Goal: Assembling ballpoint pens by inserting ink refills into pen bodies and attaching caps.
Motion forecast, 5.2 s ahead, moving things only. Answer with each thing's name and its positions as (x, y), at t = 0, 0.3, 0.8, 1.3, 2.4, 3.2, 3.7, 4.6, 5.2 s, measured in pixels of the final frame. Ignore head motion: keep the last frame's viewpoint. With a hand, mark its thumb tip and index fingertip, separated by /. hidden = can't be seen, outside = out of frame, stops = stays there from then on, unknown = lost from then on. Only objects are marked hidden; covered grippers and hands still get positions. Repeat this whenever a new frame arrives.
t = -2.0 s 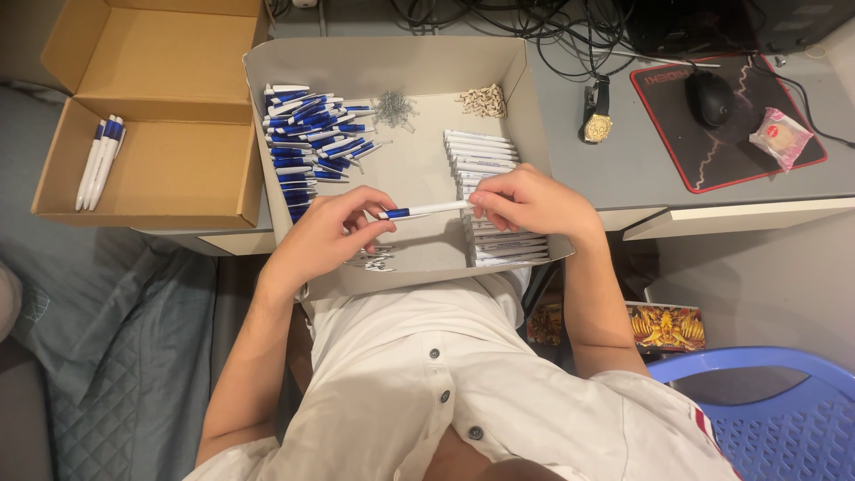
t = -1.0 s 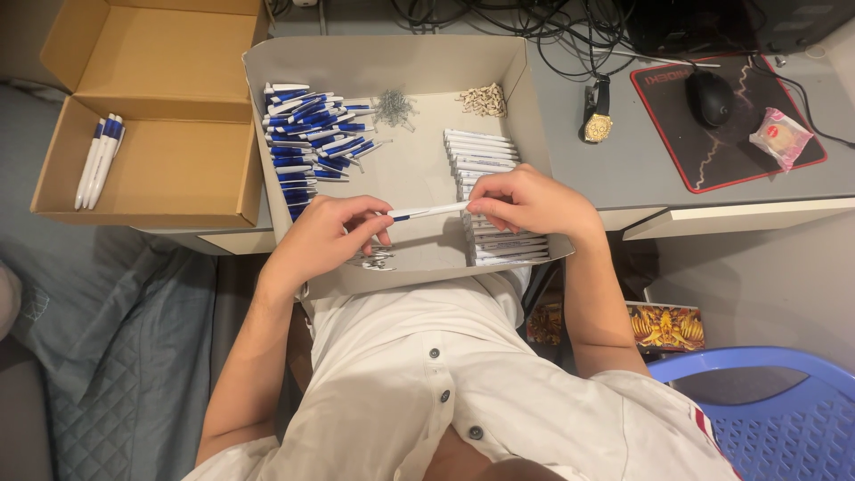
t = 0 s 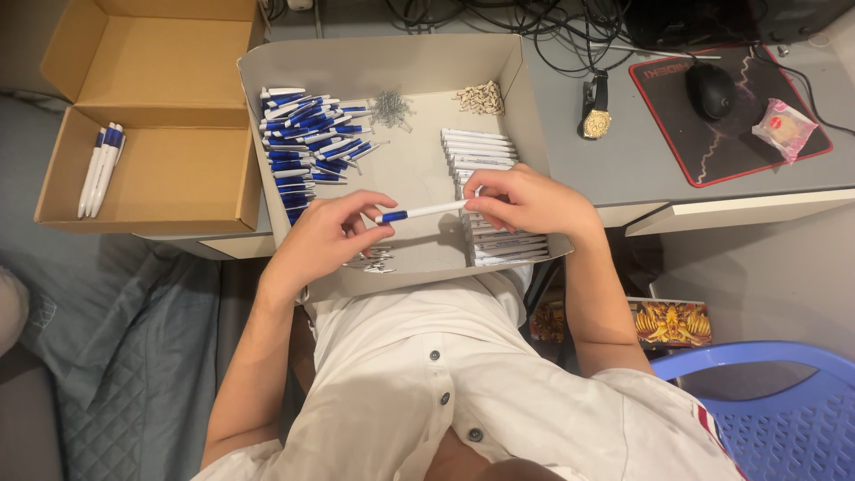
left hand: (385, 233)/(393, 208) (384, 231)/(393, 215) (384, 228)/(394, 220) (382, 223)/(395, 227) (385, 231)/(395, 208) (384, 231)/(392, 215) (386, 229)/(391, 223) (383, 220)/(391, 236) (384, 230)/(395, 211)

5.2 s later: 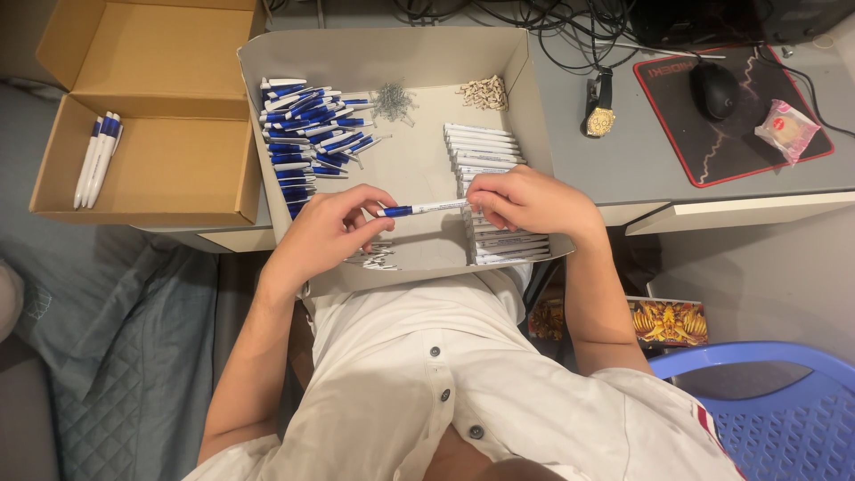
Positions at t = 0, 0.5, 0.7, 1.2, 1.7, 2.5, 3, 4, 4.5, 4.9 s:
left hand: (385, 225)/(397, 207) (386, 223)/(398, 213) (386, 222)/(398, 217) (383, 214)/(396, 219) (381, 210)/(390, 230) (385, 230)/(396, 206) (386, 227)/(396, 212) (383, 216)/(393, 231) (389, 231)/(398, 221) (388, 228)/(400, 225)

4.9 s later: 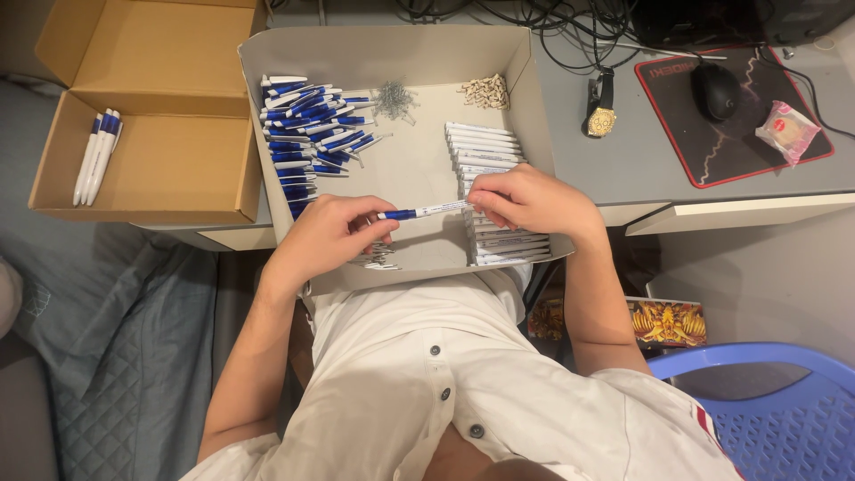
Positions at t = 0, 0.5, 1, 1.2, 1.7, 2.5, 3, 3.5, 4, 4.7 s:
blue pen cap with clip: (398, 214) (401, 211) (401, 213) (400, 213) (392, 195) (377, 84) (433, 50) (476, 67) (481, 78) (490, 73)
white pen barrel: (449, 206) (449, 203) (450, 203) (450, 203) (454, 194) (461, 168) (452, 175) (452, 183) stops
left hand: (389, 227)/(401, 223) (386, 218)/(399, 226) (385, 211)/(395, 232) (384, 209)/(391, 239) (375, 200)/(387, 219) (359, 85)/(380, 85) (418, 44)/(425, 50) (460, 58)/(464, 76) (471, 72)/(466, 70) (472, 69)/(478, 66)
right hand: (475, 194)/(479, 213) (475, 199)/(478, 209) (474, 205)/(478, 200) (475, 207)/(477, 201) (477, 199)/(480, 196) (477, 187)/(486, 187) (474, 192)/(478, 190) stops

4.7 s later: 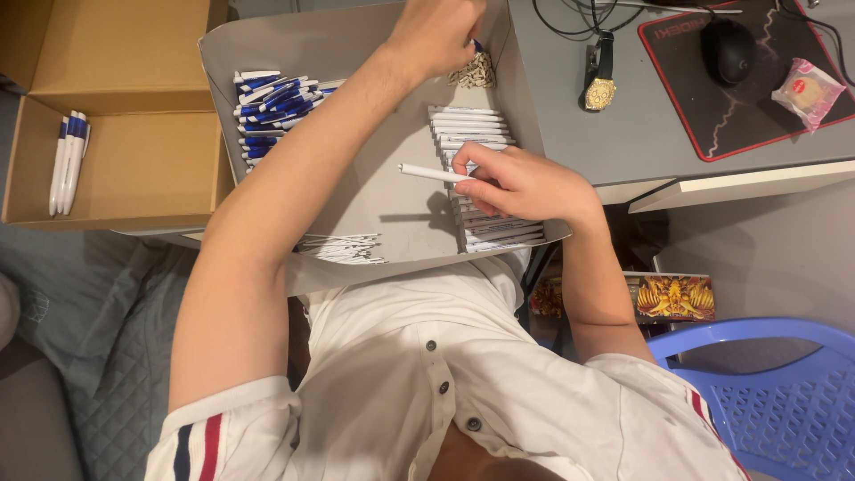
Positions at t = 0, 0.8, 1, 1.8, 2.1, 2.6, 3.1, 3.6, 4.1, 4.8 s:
blue pen cap with clip: (477, 45) (474, 31) (474, 28) (490, 5) hidden hidden hidden (290, 62) hidden hidden
left hand: (457, 42)/(464, 38) (467, 37)/(473, 31) (463, 39)/(473, 30) (486, 7)/(480, 11) (480, 9)/(479, 19) (415, 27)/(431, 23) (356, 51)/(338, 45) (257, 70)/(270, 48) (240, 83)/(246, 88) (334, 139)/(345, 114)

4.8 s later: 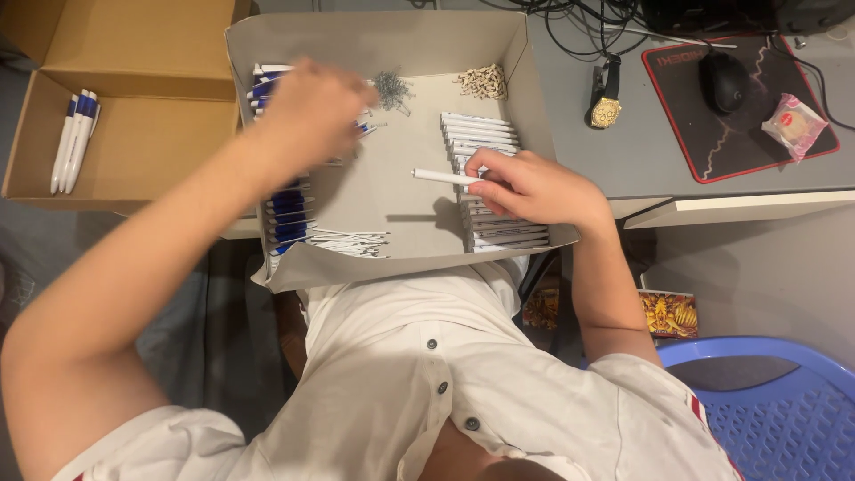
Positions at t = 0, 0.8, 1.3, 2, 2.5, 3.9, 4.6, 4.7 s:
thin white ink refill: hidden hidden hidden (428, 172) (409, 170) hidden hidden hidden
left hand: (346, 136)/(358, 112) (407, 180)/(425, 177) (418, 193)/(442, 193) (409, 183)/(416, 181) (362, 184)/(377, 179) (269, 224)/(282, 230) (253, 229)/(278, 249) (257, 228)/(279, 246)
right hand: (474, 187)/(478, 187) (478, 179)/(479, 170) (444, 204)/(441, 179) (441, 172)/(427, 173) (459, 161)/(454, 170) (428, 70)/(413, 74) (422, 64)/(410, 70) (416, 67)/(401, 62)

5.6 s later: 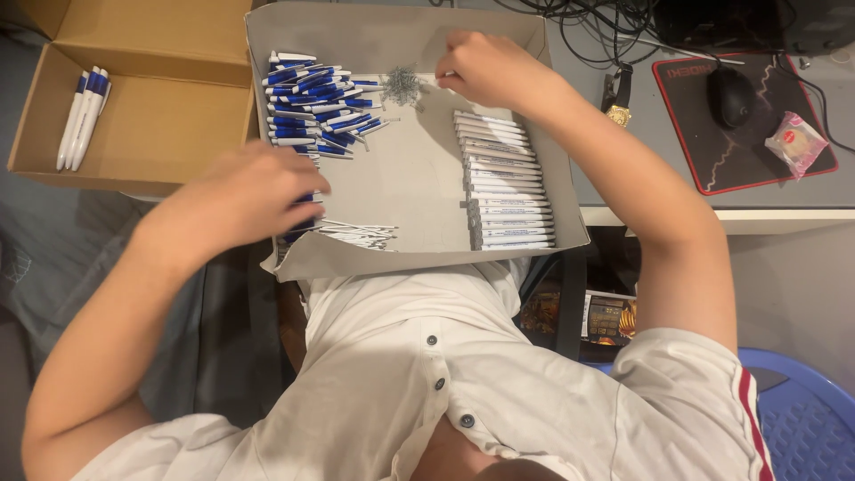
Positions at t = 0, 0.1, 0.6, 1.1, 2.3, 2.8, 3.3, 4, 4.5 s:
white and blue ballpoint pen: (91, 123) (91, 123) (91, 123) (98, 109) (101, 12) (255, 51) (404, 167) (433, 191) (433, 196)
left hand: (319, 207)/(311, 203) (311, 188)/(310, 170) (122, 116)/(98, 97) (109, 135)/(80, 114) (98, 65)/(96, 52) (256, 82)/(242, 62) (403, 181)/(400, 165) (426, 200)/(433, 189) (381, 209)/(394, 195)
right hand: (445, 78)/(445, 87) (457, 89)/(449, 90) (489, 179)/(482, 175) (490, 189)/(486, 182) (498, 197)/(471, 208) (498, 203)/(474, 210) (477, 197)/(461, 179) (476, 196)/(474, 201) (491, 185)/(486, 199)

